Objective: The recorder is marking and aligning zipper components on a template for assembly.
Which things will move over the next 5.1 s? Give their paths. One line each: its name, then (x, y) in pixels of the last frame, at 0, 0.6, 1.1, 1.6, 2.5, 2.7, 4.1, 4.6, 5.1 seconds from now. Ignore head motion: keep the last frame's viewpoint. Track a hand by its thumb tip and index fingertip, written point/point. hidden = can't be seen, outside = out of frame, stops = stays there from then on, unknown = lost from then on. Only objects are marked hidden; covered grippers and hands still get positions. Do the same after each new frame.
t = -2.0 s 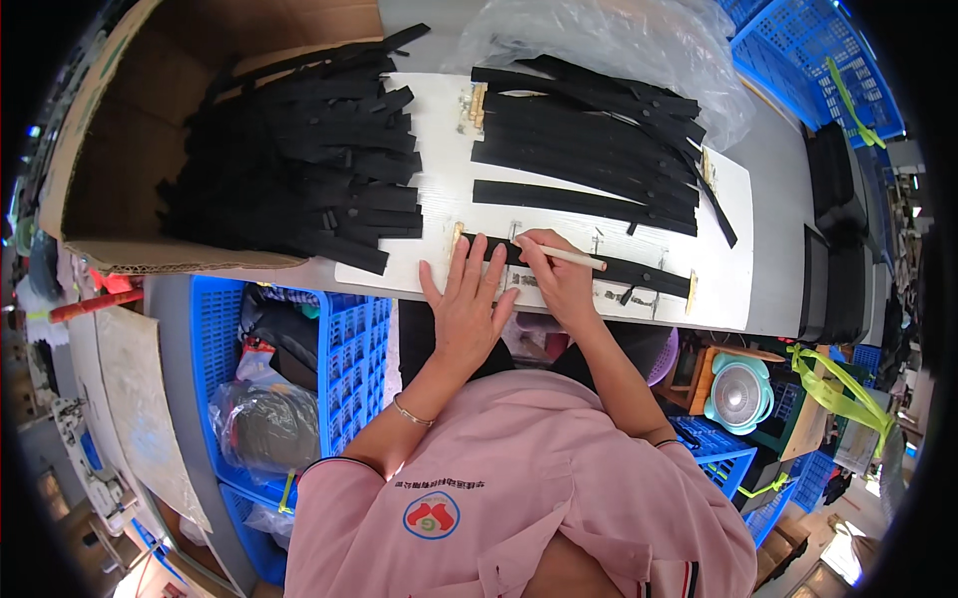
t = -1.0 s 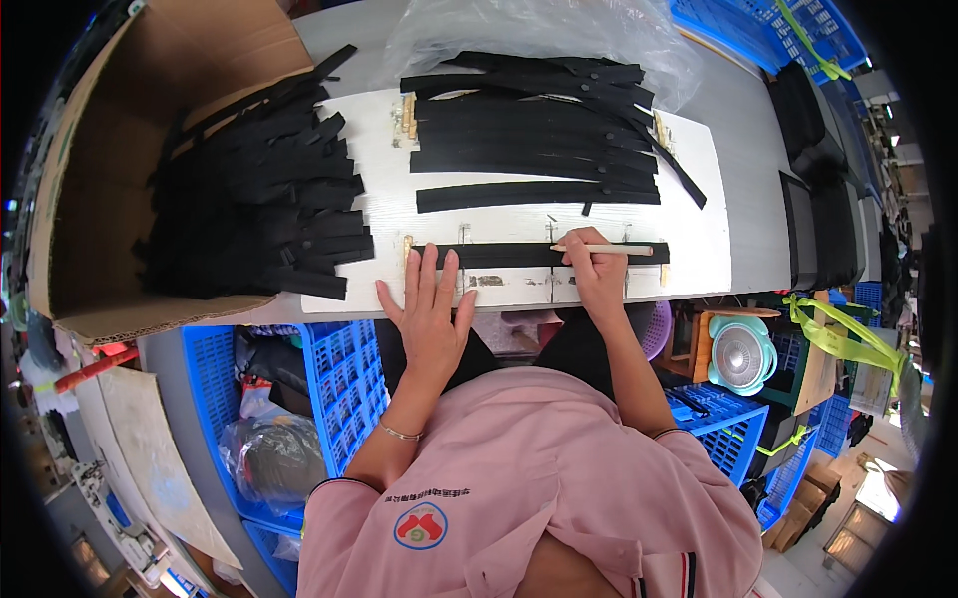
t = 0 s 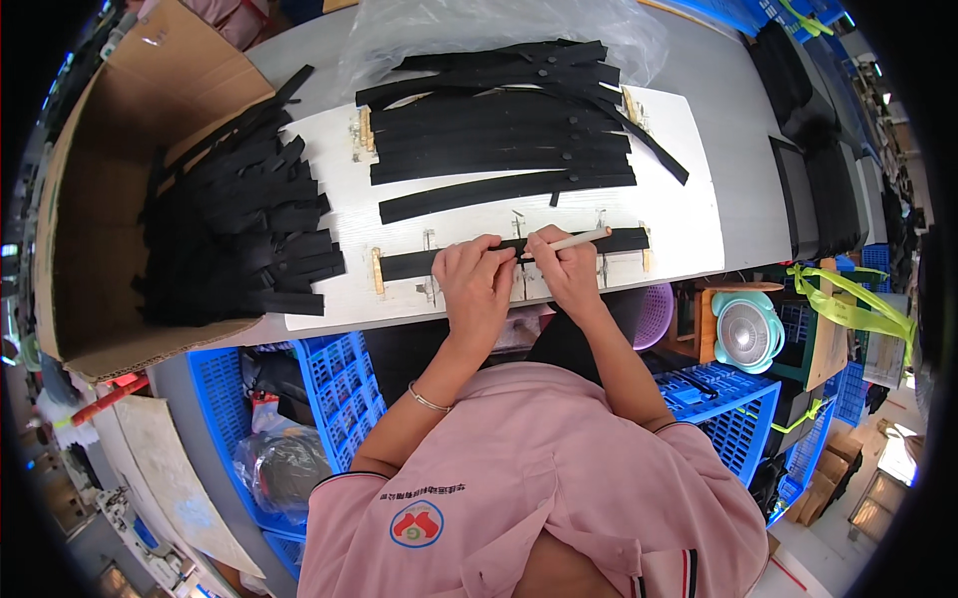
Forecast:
white marking pencil: (567, 242) (606, 246) (641, 235) (631, 236) (653, 249) (661, 249) (652, 238) (604, 303) (635, 289)
black zipper: (512, 251) (516, 251) (518, 249) (513, 248) (513, 244) (504, 181) (505, 152) stops
black zipper: hidden hidden hidden hidden hidden hidden hidden (470, 265) (509, 245)
left hand: (510, 262)/(508, 254) (505, 265)/(503, 257) (530, 260)/(529, 250) (581, 251)/(581, 241) (576, 248)/(572, 199) (574, 190)/(561, 142) (325, 231)/(329, 217) (561, 259)/(567, 230) (489, 268)/(489, 244)
right hand: (531, 239)/(529, 249) (566, 242)/(557, 254) (615, 224)/(603, 232) (604, 225)/(598, 230) (625, 236)/(614, 249) (630, 234)/(618, 245) (626, 221)/(612, 228) (584, 261)/(587, 241) (621, 263)/(629, 243)

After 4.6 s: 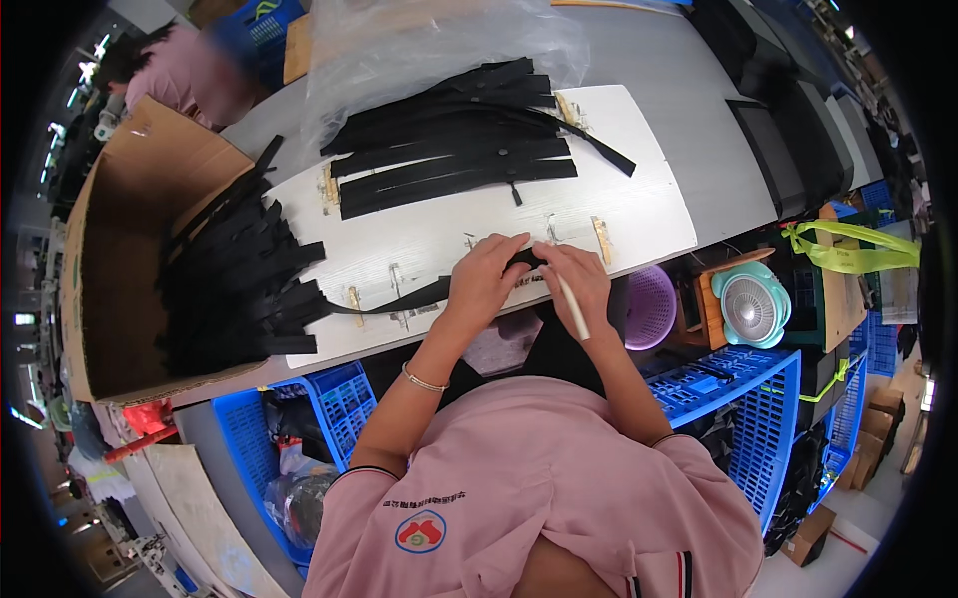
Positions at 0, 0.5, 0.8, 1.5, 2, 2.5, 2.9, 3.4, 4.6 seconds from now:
white marking pencil: (570, 303) (606, 285) (612, 281) (483, 266) (452, 268) (449, 274) (495, 262) (530, 250) (536, 254)
black zipper: (437, 290) (473, 266) (476, 266) (476, 268) (470, 272) (470, 273) (471, 272) stops
left hand: (524, 269)/(524, 242) (458, 290)/(455, 268) (431, 315)/(404, 286) (431, 318)/(396, 289) (434, 319)/(400, 290) (433, 320)/(400, 290) (431, 321)/(398, 293) (429, 322)/(395, 293) (474, 284)/(470, 274)
right hand: (543, 267)/(540, 247) (589, 262)/(589, 241) (599, 257)/(593, 236) (441, 268)/(435, 270) (417, 275)/(416, 275) (414, 285)/(420, 291) (456, 268)/(453, 277) (495, 247)/(494, 253) (495, 265)/(500, 276)

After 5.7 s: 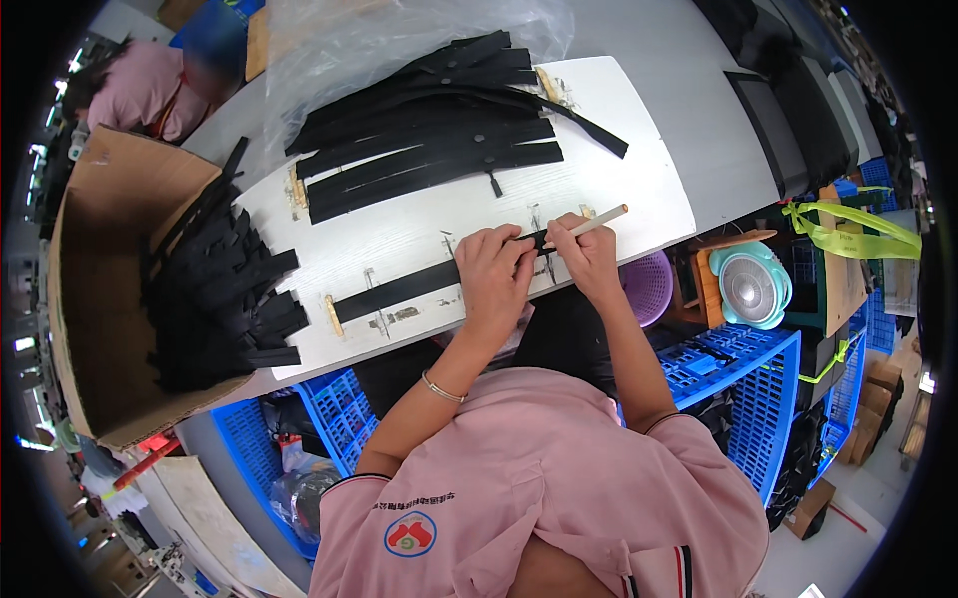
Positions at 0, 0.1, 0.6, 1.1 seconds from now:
white marking pencil: (587, 226) (587, 225) (608, 231) (608, 227)
black zipper: (460, 269) (460, 270) (455, 269) (446, 213)
left hand: (531, 256)/(530, 245) (530, 256)/(528, 245) (509, 281)/(505, 248) (422, 242)/(421, 212)
right hand: (555, 224)/(550, 236) (554, 226)/(552, 240) (569, 226)/(564, 242) (573, 216)/(563, 230)

